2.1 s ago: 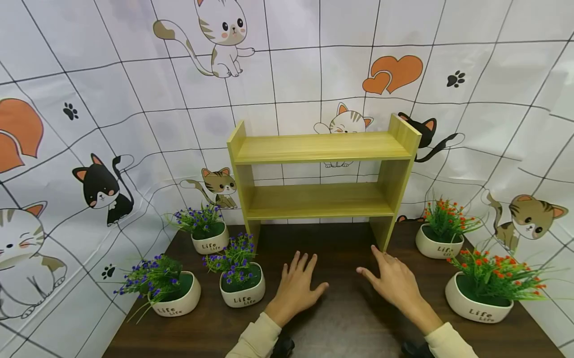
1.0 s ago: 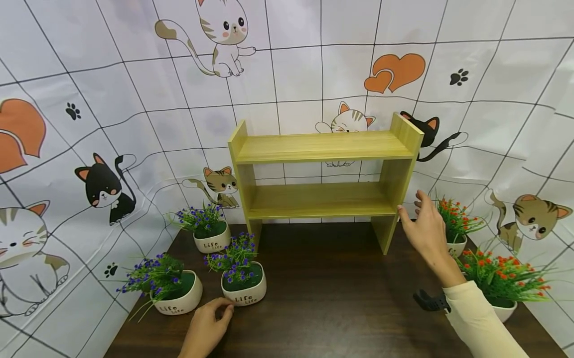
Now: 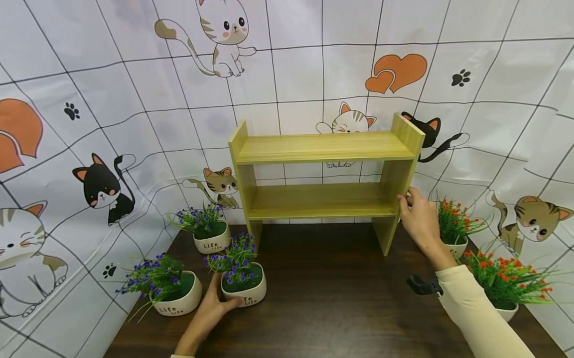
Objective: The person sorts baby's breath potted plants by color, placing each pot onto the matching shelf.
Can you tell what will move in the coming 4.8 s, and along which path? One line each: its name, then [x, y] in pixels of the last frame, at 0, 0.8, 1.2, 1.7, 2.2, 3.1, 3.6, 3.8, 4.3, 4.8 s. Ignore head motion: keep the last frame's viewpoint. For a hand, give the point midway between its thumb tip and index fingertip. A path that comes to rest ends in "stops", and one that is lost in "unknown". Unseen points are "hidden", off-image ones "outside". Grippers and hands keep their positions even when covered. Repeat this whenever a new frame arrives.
white pot of purple baby's breath: [243, 278] [243, 279] [243, 280] [243, 279] [246, 268] [260, 250] [272, 238] [276, 234] [292, 222] [308, 215]
left hand: [231, 279] [235, 284] [235, 284] [235, 282] [238, 270] [251, 254] [262, 241] [266, 237] [282, 225] [299, 219]

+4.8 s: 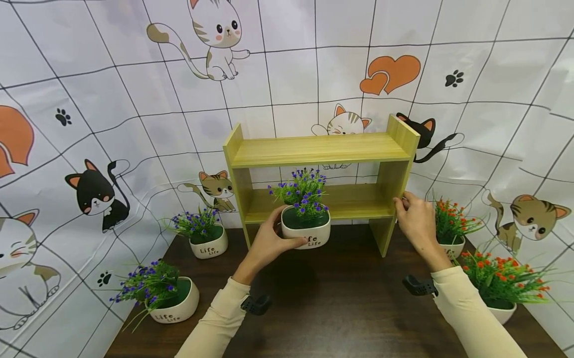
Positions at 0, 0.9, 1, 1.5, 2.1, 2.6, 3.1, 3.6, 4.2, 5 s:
white pot of purple baby's breath: [305, 218] [342, 208] [344, 207] [352, 203] [359, 199] [362, 198] [364, 194] [365, 190] [368, 187] [369, 186]
left hand: [296, 222] [331, 211] [334, 210] [341, 205] [348, 200] [350, 198] [352, 197] [352, 191] [355, 188] [354, 186]

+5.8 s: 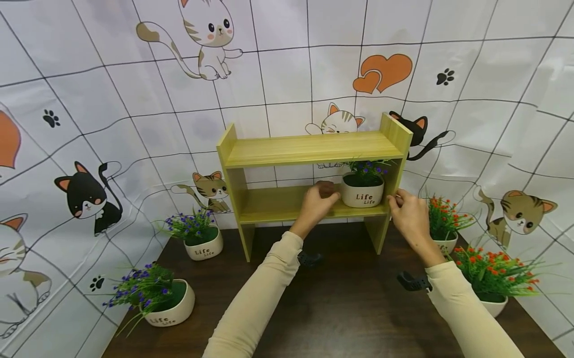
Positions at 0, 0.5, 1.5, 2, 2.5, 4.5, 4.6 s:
left hand: [333, 188] [310, 196] [240, 216] [196, 226] [150, 242] [127, 305] [132, 309]

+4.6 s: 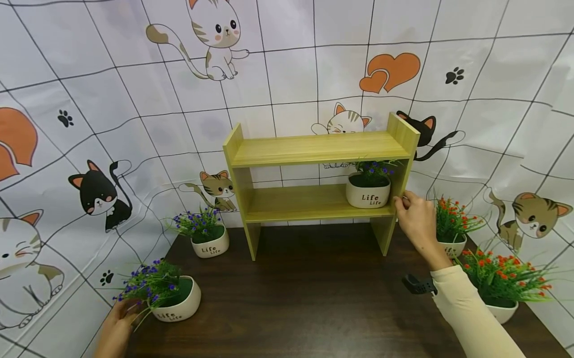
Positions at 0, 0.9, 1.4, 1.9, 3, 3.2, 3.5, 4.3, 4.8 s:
white pot of purple baby's breath: [170, 292] [172, 292] [173, 290] [174, 290] [177, 279] [183, 275] [190, 270] [213, 255] [230, 246]
left hand: [140, 304] [167, 295] [171, 296] [173, 295] [174, 283] [179, 280] [186, 276] [210, 263] [227, 254]

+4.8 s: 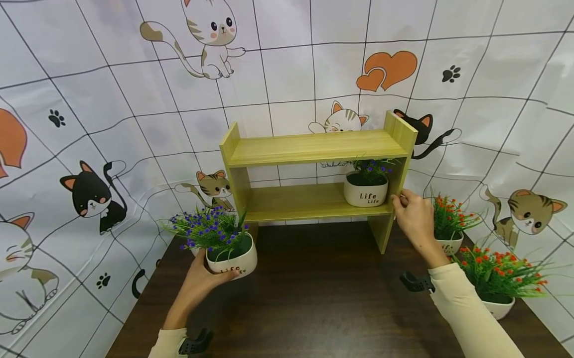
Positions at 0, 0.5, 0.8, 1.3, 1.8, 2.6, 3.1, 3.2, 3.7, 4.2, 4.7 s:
white pot of purple baby's breath: [229, 248] [249, 240] [261, 236] [278, 227] [287, 217] [302, 205] [310, 200] [310, 199] [312, 195] [312, 192] [315, 188]
left hand: [225, 255] [240, 247] [254, 241] [270, 232] [280, 221] [295, 210] [301, 203] [302, 203] [303, 199] [304, 194] [307, 189]

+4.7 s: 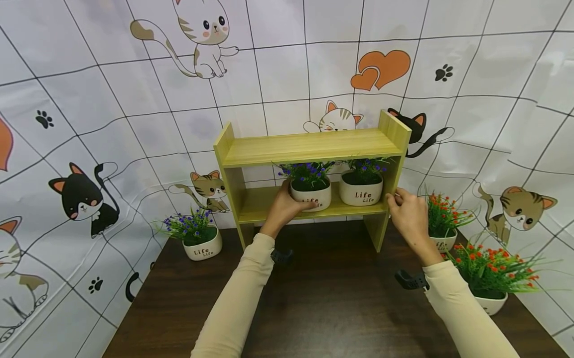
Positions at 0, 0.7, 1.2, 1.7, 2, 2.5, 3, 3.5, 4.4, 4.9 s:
left hand: [302, 188] [305, 187] [302, 187] [285, 192] [270, 196] [237, 204] [208, 222] [189, 237] [186, 248] [194, 247]

